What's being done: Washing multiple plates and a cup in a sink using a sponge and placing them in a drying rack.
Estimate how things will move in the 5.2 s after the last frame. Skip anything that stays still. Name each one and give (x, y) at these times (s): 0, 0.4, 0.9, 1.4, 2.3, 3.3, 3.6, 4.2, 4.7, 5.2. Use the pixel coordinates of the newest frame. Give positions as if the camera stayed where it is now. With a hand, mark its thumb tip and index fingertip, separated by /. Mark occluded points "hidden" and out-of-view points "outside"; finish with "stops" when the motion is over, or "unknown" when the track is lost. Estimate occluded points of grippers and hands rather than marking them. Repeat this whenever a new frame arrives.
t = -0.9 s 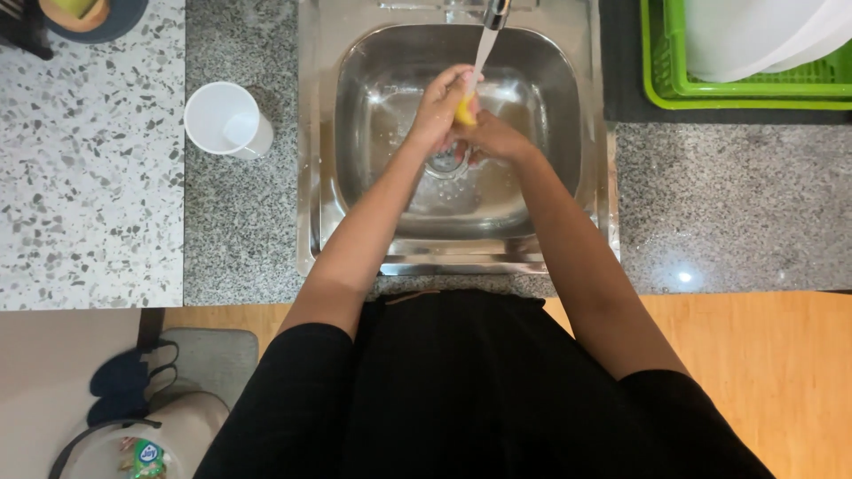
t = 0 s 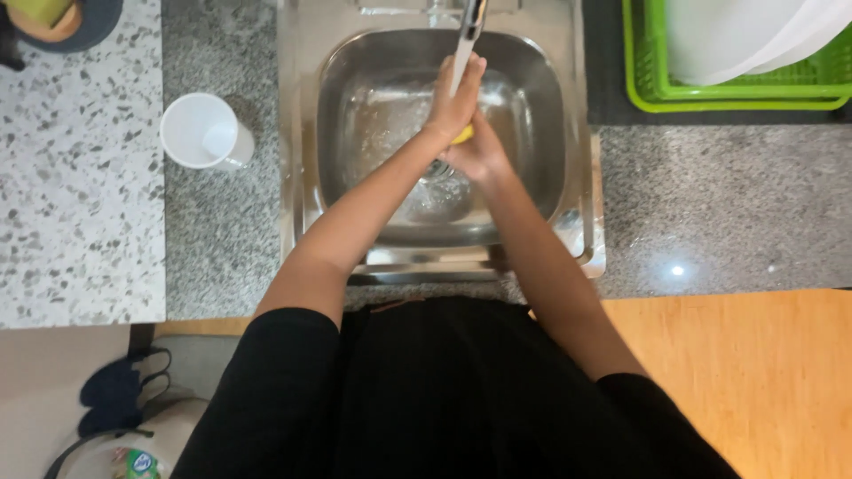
white plastic cup: (206, 132) (206, 132) (206, 132) (206, 132) (206, 132) (231, 112) (435, 132) (460, 126) (454, 129) (452, 74)
thin yellow sponge: (462, 134) (446, 137) (426, 139) outside outside (477, 96) (473, 120) (482, 150) stops
left hand: (479, 61)/(480, 72) (436, 51)/(443, 75) (446, 135)/(435, 120) (412, 160)/(396, 140) (420, 163)/(422, 166) (270, 140)/(223, 111) (439, 164)/(432, 156) (478, 153)/(430, 92) (470, 153)/(433, 114) (452, 62)/(442, 87)
right hand: (460, 93)/(436, 101) (439, 77)/(408, 100) (416, 97)/(400, 133) outside outside (449, 101)/(441, 128) (466, 118)/(457, 128) (489, 119)/(476, 131) (503, 117)/(475, 131) (509, 119)/(481, 126)

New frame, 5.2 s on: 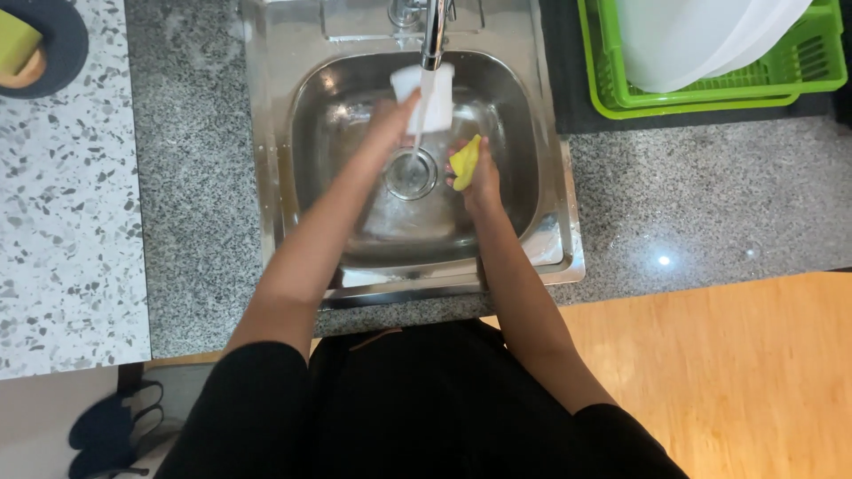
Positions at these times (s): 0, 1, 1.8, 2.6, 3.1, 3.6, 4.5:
white plastic cup: (425, 97) (402, 155) (411, 154) (478, 52) (413, 130) (407, 128) (285, 93)
thin yellow sponge: (465, 162) (456, 24) outside (492, 3) (454, 41) (409, 61) (274, 42)
left hand: (424, 86)/(417, 110) (415, 181)/(383, 142) (425, 179)/(388, 139) (462, 40)/(465, 61) (428, 156)/(390, 119) (424, 149)/(382, 115) (256, 85)/(267, 86)
right hand: (484, 136)/(458, 144) (463, 29)/(459, 1) outside (491, 5)/outside (468, 45)/(464, 19) (414, 68)/(422, 35) (274, 52)/(269, 15)

